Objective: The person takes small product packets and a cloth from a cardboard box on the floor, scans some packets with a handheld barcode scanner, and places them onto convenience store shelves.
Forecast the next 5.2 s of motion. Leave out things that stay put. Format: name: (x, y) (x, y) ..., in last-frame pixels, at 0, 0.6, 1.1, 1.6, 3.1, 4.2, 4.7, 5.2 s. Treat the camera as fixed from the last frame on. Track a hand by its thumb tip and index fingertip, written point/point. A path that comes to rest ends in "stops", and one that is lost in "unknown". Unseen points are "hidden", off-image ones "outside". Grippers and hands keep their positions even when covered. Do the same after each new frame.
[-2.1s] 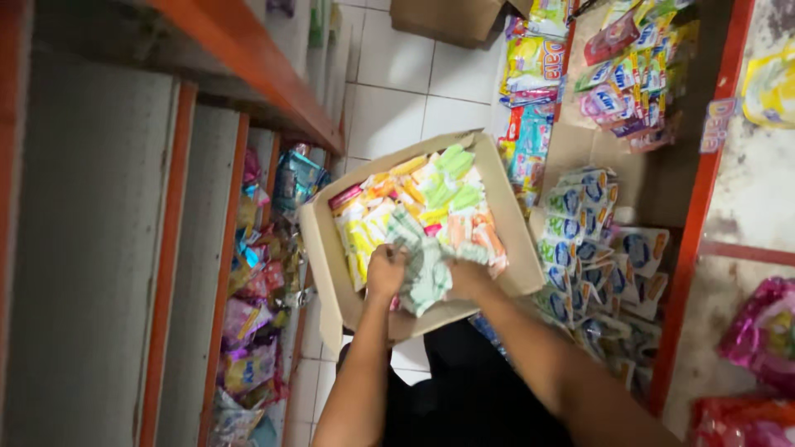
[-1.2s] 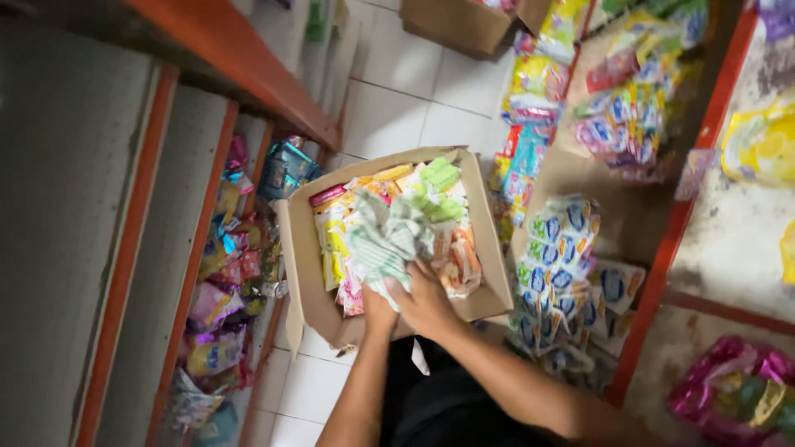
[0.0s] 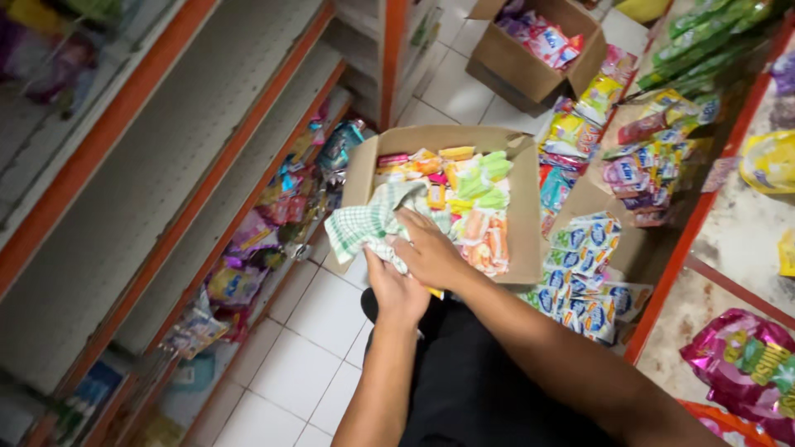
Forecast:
green and white checkered cloth: (373, 226) (391, 176) (463, 81) (284, 405) stops
black handheld barcode scanner: hidden hidden hidden hidden (432, 173) (327, 254) (216, 181) hidden
yellow-orange soap packet: (431, 288) (422, 233) (442, 200) (408, 183) (387, 159) (270, 248) (218, 324) (183, 352)
left hand: (369, 247)/(392, 226) (409, 237)/(400, 209) (418, 191)/(432, 187) (397, 176)/(391, 172) (366, 169)/(371, 145) (249, 268)/(252, 240) (215, 335)/(207, 320) (173, 369)/(159, 353)
right hand: (394, 249)/(398, 220) (435, 166)/(429, 190) (465, 150)/(462, 171) outside (455, 202)/(436, 166) (358, 290)/(330, 257) (241, 206)/(241, 190) (134, 169)/(124, 155)

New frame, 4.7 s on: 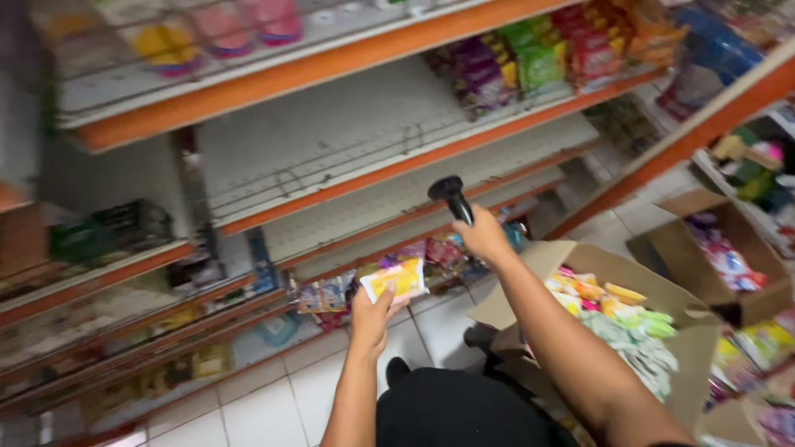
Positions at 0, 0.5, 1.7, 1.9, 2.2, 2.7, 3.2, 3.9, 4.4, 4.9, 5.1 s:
green and white checkered cloth: (631, 351) (631, 351) (631, 351) (631, 351) (631, 351) (631, 351) (631, 351) (631, 351) (631, 351) (597, 402) (613, 442)
black handheld barcode scanner: (453, 200) hidden (418, 172) stops
yellow-orange soap packet: (395, 281) (367, 278) (384, 101) (399, 46) (384, 23) (375, 9) hidden hidden hidden hidden hidden
left hand: (391, 286)/(389, 273) (356, 282)/(353, 266) (382, 102)/(371, 80) (383, 42)/(369, 21) (392, 41)/(390, 38) (358, 21)/(338, 7) (365, 34)/(346, 15) (439, 261)/(437, 261) (524, 361)/(517, 360) (605, 334)/(602, 319) (612, 329)/(613, 322)
right hand: (459, 225)/(464, 216) (409, 159)/(408, 148) (425, 134)/(433, 100) (410, 64)/(413, 32) (392, 74)/(391, 36) outside outside (507, 310)/(504, 308) (593, 402)/(599, 404) (617, 431)/(622, 425) outside

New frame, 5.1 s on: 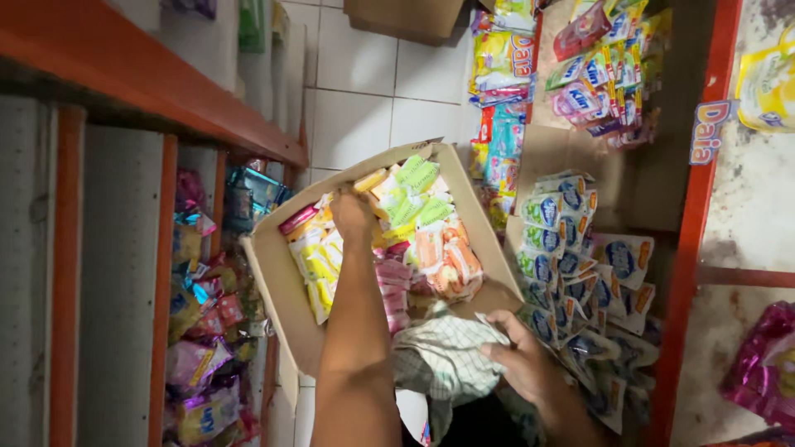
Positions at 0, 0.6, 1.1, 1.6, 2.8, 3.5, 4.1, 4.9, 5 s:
green and white checkered cloth: (450, 356) (376, 379) outside outside hidden (372, 307) stops
yellow-orange soap packet: hidden hidden (364, 399) (330, 401) outside outside outside outside outside
left hand: (357, 193)/(351, 182) (339, 298)/(341, 304) (357, 421)/(353, 433) (302, 421)/(310, 419) outside outside outside outside outside
right hand: (484, 348)/(482, 321) (391, 349)/(383, 311) (354, 331)/(348, 322) (349, 387)/(347, 360) outside outside outside outside outside

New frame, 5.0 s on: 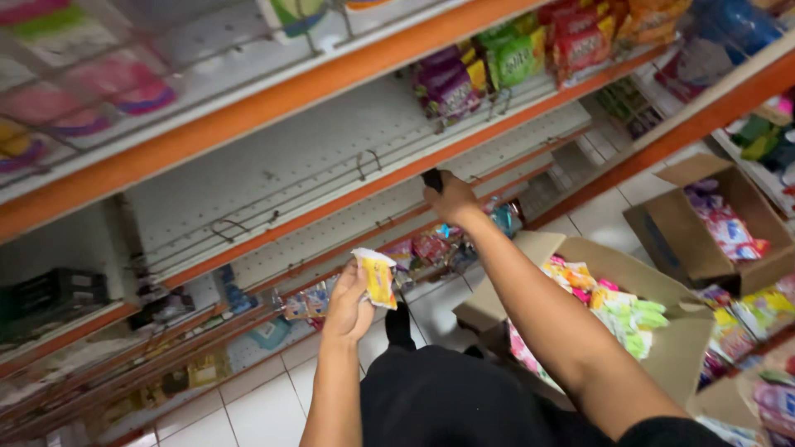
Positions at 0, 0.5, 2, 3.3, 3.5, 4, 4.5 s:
green and white checkered cloth: (588, 362) (588, 362) (588, 362) (588, 362) (580, 383) outside (743, 422)
black handheld barcode scanner: (434, 181) hidden (399, 177) stops
yellow-orange soap packet: (376, 278) (331, 270) (324, 21) hidden hidden hidden hidden
left hand: (359, 267)/(372, 259) (290, 258)/(343, 262) (291, 72)/(267, 48) (506, 311)/(505, 308) (529, 349)/(528, 346) (584, 330)/(564, 330) (570, 329)/(569, 338)
right hand: (428, 191)/(434, 185) (393, 166)/(393, 150) outside (537, 383)/(544, 382) (541, 395)/(553, 394) outside (620, 444)/(627, 433)

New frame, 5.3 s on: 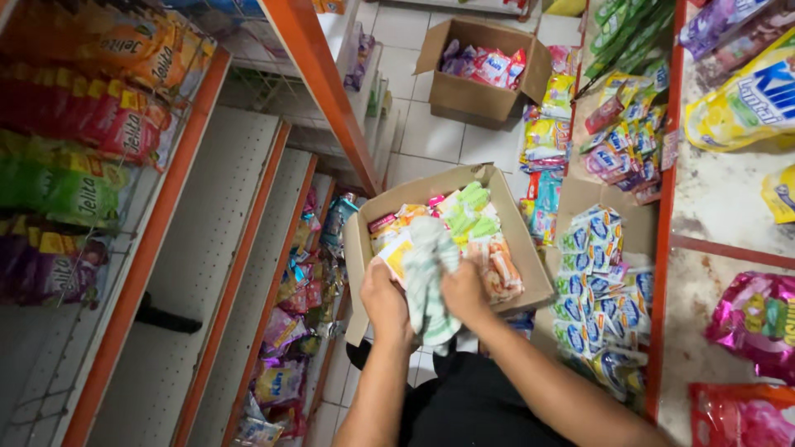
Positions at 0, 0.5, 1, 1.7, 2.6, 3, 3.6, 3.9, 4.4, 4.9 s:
green and white checkered cloth: (430, 276) (406, 282) (473, 270) (411, 256) stops
black handheld barcode scanner: (165, 318) (165, 318) (165, 318) hidden (232, 360) (264, 376) (161, 313) hidden hidden hidden
yellow-orange soap packet: (396, 257) (356, 291) (316, 324) (222, 445) (199, 420) (219, 380) outside outside outside outside
left hand: (380, 263)/(399, 253) (373, 265)/(378, 253) (276, 324)/(289, 309) outside/(200, 436) (166, 430)/(176, 419) (191, 384)/(198, 376) outside outside outside outside
right hand: (445, 276)/(444, 270) (403, 288)/(397, 269) (467, 248)/(472, 241) (143, 310)/(142, 299) (272, 367)/(250, 353) (302, 385)/(276, 374) (178, 319)/(177, 302) (139, 314)/(124, 299) (145, 314)/(131, 298) (141, 336)/(138, 318)

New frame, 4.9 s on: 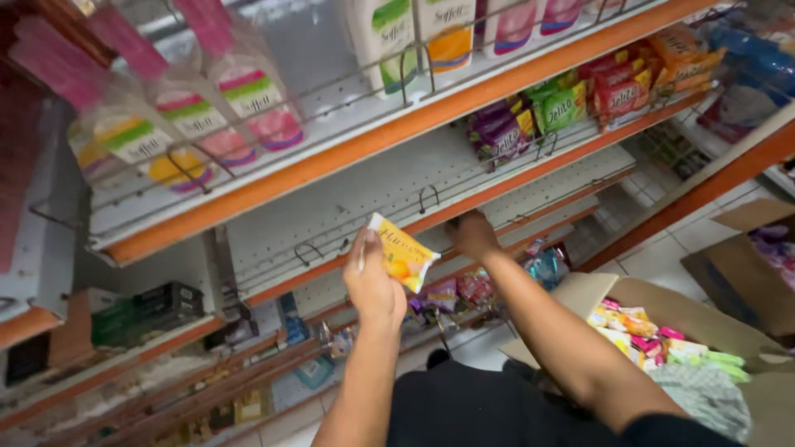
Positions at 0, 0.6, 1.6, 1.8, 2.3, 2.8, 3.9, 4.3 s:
green and white checkered cloth: (702, 396) (702, 396) (702, 396) (702, 396) outside outside (735, 414) (763, 398)
yellow-orange soap packet: (401, 253) (401, 106) hidden hidden hidden hidden hidden hidden
yellow-orange soap packet: hidden hidden hidden hidden hidden hidden (657, 387) (641, 421)
left hand: (370, 241)/(373, 228) (369, 86)/(355, 67) (340, 112)/(338, 118) (393, 161)/(392, 168) (592, 390)/(584, 384) (619, 370)/(624, 364) (658, 365)/(673, 370) (673, 386)/(697, 415)
right hand: (448, 228)/(453, 218) (410, 90)/(409, 61) (476, 190)/(473, 178) (579, 314)/(576, 312) (612, 440)/(625, 441) outside (733, 441)/(728, 422) (741, 396)/(747, 388)

